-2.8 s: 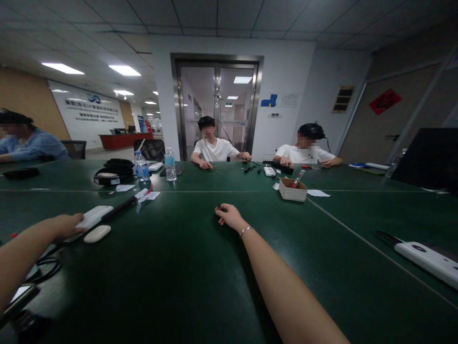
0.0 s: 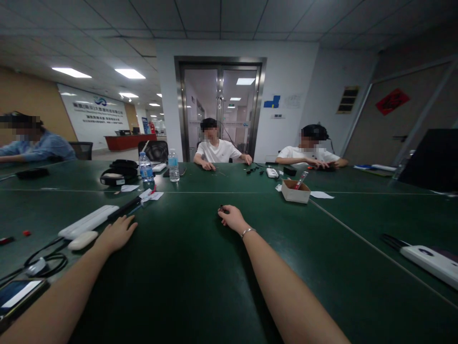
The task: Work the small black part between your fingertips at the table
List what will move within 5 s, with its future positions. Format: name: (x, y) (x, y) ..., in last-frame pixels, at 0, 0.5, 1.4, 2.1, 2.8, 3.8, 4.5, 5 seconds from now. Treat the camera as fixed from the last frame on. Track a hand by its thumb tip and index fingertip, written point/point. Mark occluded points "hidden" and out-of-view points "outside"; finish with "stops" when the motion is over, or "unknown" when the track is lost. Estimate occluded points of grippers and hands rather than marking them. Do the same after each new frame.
left hand: (157, 227)/(157, 220) (230, 209)/(230, 205) (242, 212)/(245, 211) (242, 215)/(242, 213) (242, 216)/(242, 213) (238, 207)/(240, 210) stops
right hand: (241, 217)/(240, 215) (240, 216)/(239, 214) (240, 217)/(241, 214) (242, 219)/(241, 214) (247, 216)/(245, 211) (247, 210)/(246, 211) stops

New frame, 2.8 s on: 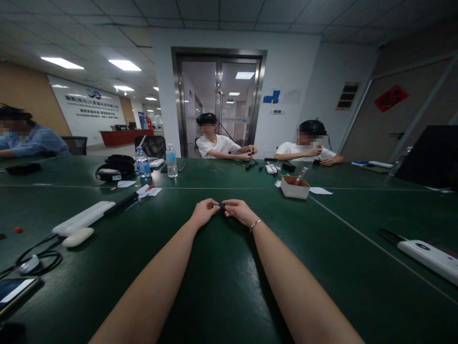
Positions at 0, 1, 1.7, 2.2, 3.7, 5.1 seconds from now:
left hand: (241, 212)/(241, 209) (237, 203)/(239, 206) (239, 207)/(241, 205) (239, 204)/(240, 205) outside/(324, 323) (269, 204)/(276, 196)

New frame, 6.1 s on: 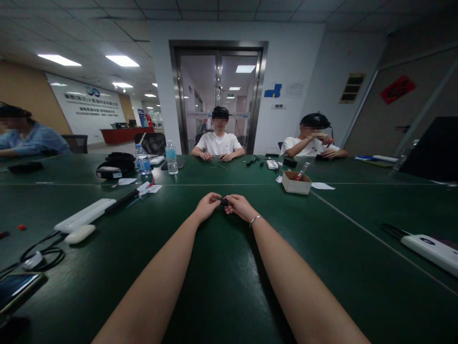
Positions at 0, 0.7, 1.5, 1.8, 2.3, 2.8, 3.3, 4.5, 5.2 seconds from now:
left hand: (241, 205)/(243, 201) (240, 203)/(238, 201) (241, 203)/(239, 202) (241, 202)/(239, 202) (241, 201)/(239, 202) (240, 200)/(241, 203) (240, 200)/(238, 213) (238, 201)/(239, 200) (237, 200)/(238, 202)

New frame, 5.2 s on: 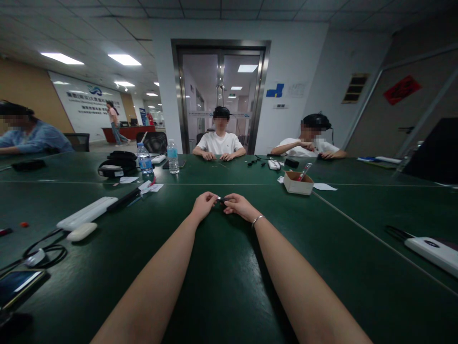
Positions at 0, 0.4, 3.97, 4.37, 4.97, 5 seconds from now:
left hand: (239, 200)/(239, 202) (240, 199)/(239, 203) (246, 205)/(244, 203) (246, 205)/(244, 203) (241, 198)/(240, 197) (241, 197)/(240, 197)

